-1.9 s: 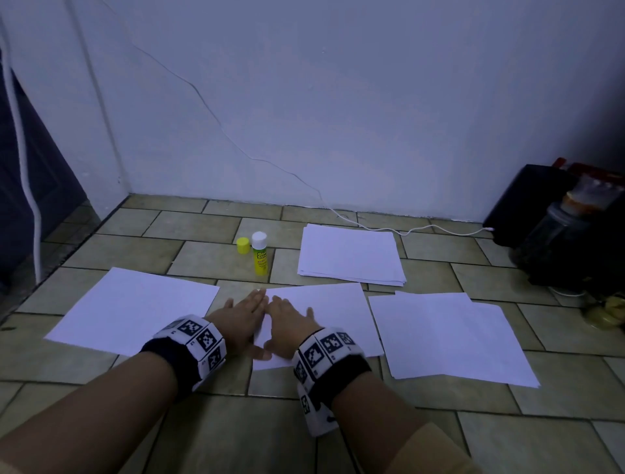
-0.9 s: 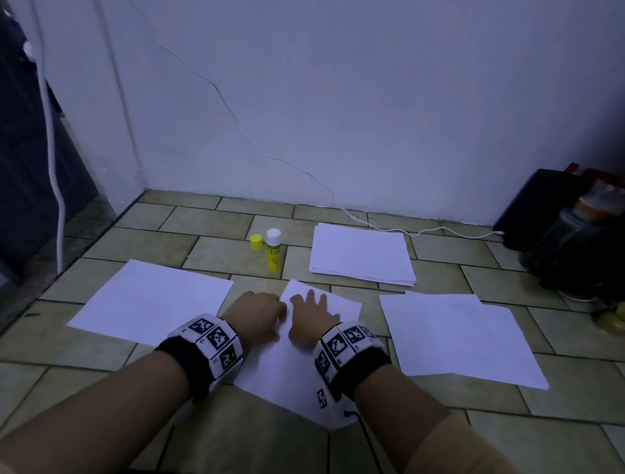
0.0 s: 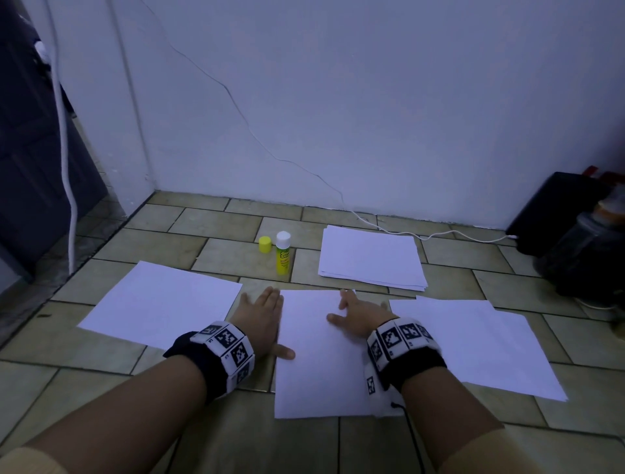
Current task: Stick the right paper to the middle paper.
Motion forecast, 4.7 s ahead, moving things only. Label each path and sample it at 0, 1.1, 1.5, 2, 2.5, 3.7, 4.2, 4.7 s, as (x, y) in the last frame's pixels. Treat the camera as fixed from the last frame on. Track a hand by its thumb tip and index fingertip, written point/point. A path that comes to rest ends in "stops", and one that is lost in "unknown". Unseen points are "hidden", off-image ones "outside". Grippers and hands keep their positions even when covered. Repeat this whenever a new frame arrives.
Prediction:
white paper sheet: (327, 352) (315, 340) (315, 337) (320, 360) (329, 357) (327, 328) (331, 327) (333, 322)
left hand: (294, 350)/(280, 290) (290, 358)/(269, 299) (294, 342)/(263, 302) (298, 337)/(293, 319) (298, 352)/(279, 296) (292, 359)/(282, 303) (294, 368)/(282, 294) (295, 368)/(283, 293)
right hand: (327, 313)/(341, 304) (307, 324)/(309, 297) (330, 328)/(349, 296) (308, 335)/(310, 307) (309, 326)/(315, 298) (365, 364)/(358, 296) (366, 362)/(367, 283) (362, 323)/(369, 291)

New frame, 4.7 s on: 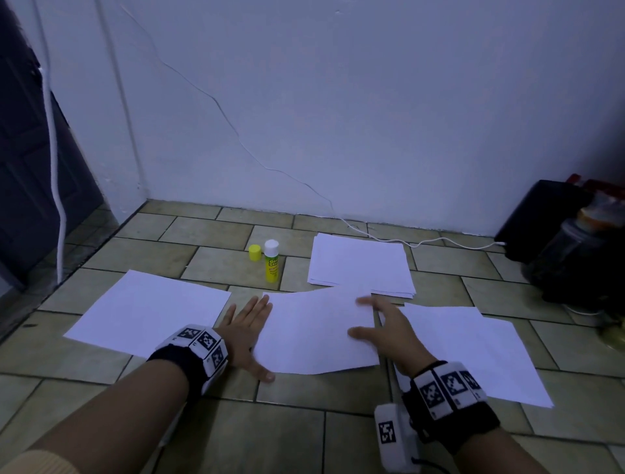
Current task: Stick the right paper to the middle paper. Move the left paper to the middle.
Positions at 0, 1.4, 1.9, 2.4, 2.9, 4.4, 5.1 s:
white paper sheet: (317, 330) (357, 260) (362, 262) stops
white paper sheet: (148, 313) (148, 313) (148, 313) (148, 313) (148, 313) (150, 309) (268, 336)
white paper sheet: (464, 344) (464, 344) (445, 344) (439, 353) (444, 348) (458, 338) (458, 338)
loose pile of white paper: (496, 359) (496, 359) (496, 359) (479, 351) (465, 359) (502, 358) (502, 358)
left hand: (278, 377)/(271, 301) (281, 371)/(272, 301) (281, 375)/(270, 301) (284, 375)/(272, 302) (283, 375)/(271, 302) (207, 326)/(191, 292) (329, 376)/(311, 324)
right hand: (349, 331)/(356, 299) (391, 284)/(388, 266) (397, 337)/(438, 296) (415, 353)/(472, 311) (447, 350)/(497, 323) (373, 389)/(412, 316) (373, 349)/(416, 311)

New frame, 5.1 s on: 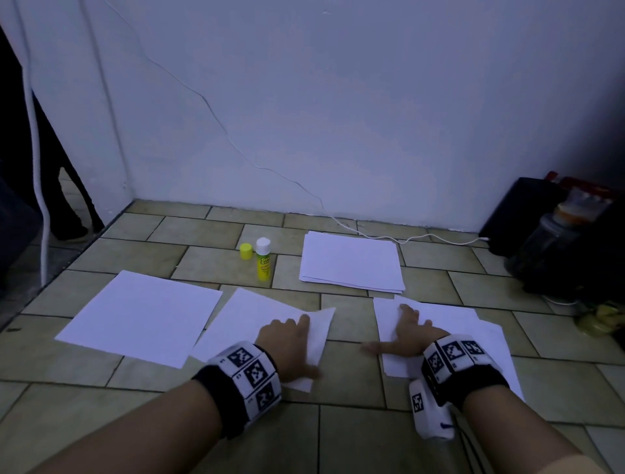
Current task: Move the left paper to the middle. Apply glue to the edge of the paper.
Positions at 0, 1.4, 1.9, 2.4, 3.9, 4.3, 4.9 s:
white paper sheet: (262, 332) (284, 337) (288, 334) (291, 334) (301, 341) (302, 344) (292, 342)
yellow glue stick: (263, 260) (294, 258) (327, 279) (343, 311) (307, 282) (352, 325) (355, 284)
left hand: (322, 370)/(304, 320) (294, 362)/(302, 319) (310, 352)/(304, 309) (312, 354)/(305, 308) (288, 346)/(282, 316) (291, 348)/(281, 307) (297, 350)/(296, 317)
right hand: (364, 343)/(406, 305) (282, 257)/(277, 242) (325, 290)/(323, 276) (340, 325)/(338, 309) (306, 288)/(308, 273) (350, 335)/(349, 318) (350, 288)/(357, 278)

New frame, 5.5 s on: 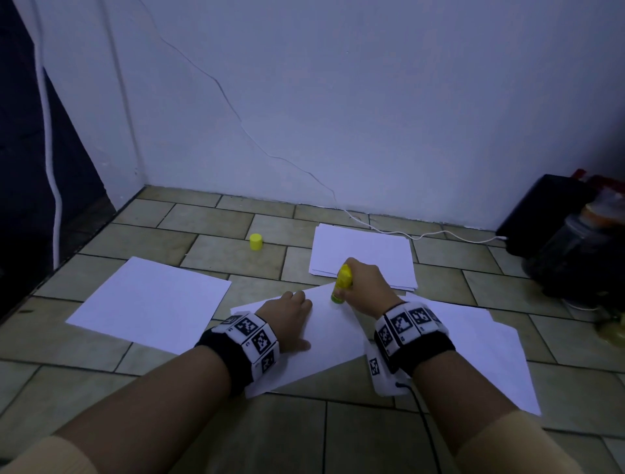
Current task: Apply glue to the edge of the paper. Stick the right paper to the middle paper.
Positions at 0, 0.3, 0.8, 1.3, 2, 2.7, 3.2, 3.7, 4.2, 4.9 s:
white paper sheet: (301, 336) (304, 337) (296, 354) (307, 340) (311, 340) (310, 331) (306, 319) stops
yellow glue stick: (342, 284) (359, 309) (370, 303) (325, 272) (329, 294) (376, 287) (290, 249) (272, 253) stops
left hand: (311, 344)/(305, 308) (299, 326)/(305, 304) (292, 347)/(294, 303) (283, 329)/(277, 298) (264, 307)/(277, 290) (264, 332)/(276, 290) (272, 340)/(264, 293) (271, 342)/(266, 294) (272, 344)/(267, 292) (278, 357)/(270, 288)
right hand: (340, 290)/(344, 276) (358, 310)/(360, 304) (363, 305)/(374, 297) (317, 277)/(326, 270) (327, 297)/(329, 286) (372, 295)/(379, 282) (291, 253)/(291, 249) (273, 261)/(276, 250) (344, 278)/(352, 267) (408, 364)/(436, 310)

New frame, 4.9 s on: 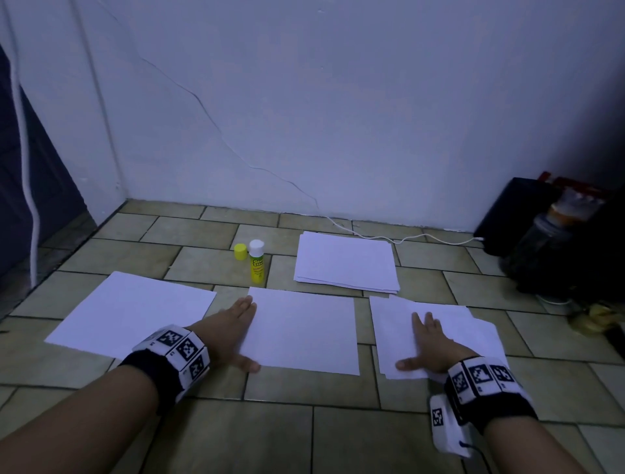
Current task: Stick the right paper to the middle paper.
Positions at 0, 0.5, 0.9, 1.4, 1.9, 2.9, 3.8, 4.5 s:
white paper sheet: (299, 329) (299, 329) (299, 329) (334, 322) (335, 321) (338, 322) hidden hidden
white paper sheet: (432, 339) (444, 300) (340, 292) (293, 317) (297, 317) (296, 322) stops
left hand: (264, 365)/(255, 297) (264, 337)/(254, 296) (259, 344)/(256, 298) (262, 348)/(258, 298) (263, 346)/(258, 298) (259, 350)/(258, 303) (238, 349)/(248, 290) (255, 352)/(259, 285)
right hand: (394, 365)/(419, 311) (445, 316)/(444, 298) (336, 303)/(352, 264) (273, 329)/(296, 300) (275, 327)/(302, 298) (268, 332)/(303, 299) (275, 333)/(286, 312) (285, 338)/(289, 311)

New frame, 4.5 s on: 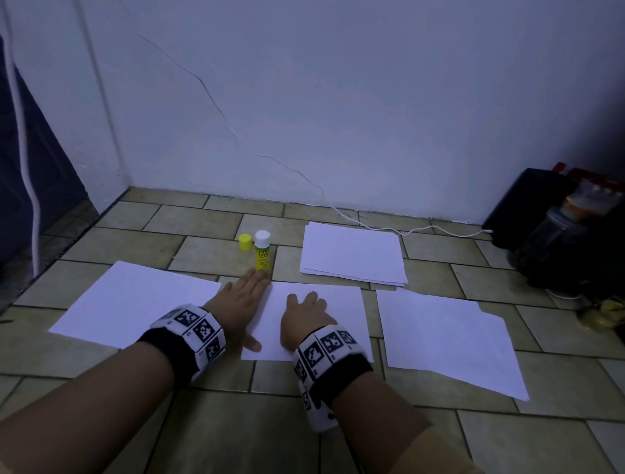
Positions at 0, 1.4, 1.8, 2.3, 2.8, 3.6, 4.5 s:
white paper sheet: (309, 320) (294, 334) (286, 354) (291, 348) (298, 353) (300, 333) (300, 349)
left hand: (262, 344)/(264, 277) (270, 329)/(283, 299) (263, 337)/(271, 305) (264, 355)/(266, 291) (264, 323)/(261, 309) (262, 354)/(259, 299) (274, 351)/(271, 299)
right hand: (291, 330)/(295, 303) (313, 345)/(327, 303) (276, 334)/(287, 302) (292, 319)/(297, 291) (311, 316)/(311, 297) (297, 319)/(303, 288) (268, 344)/(279, 295)

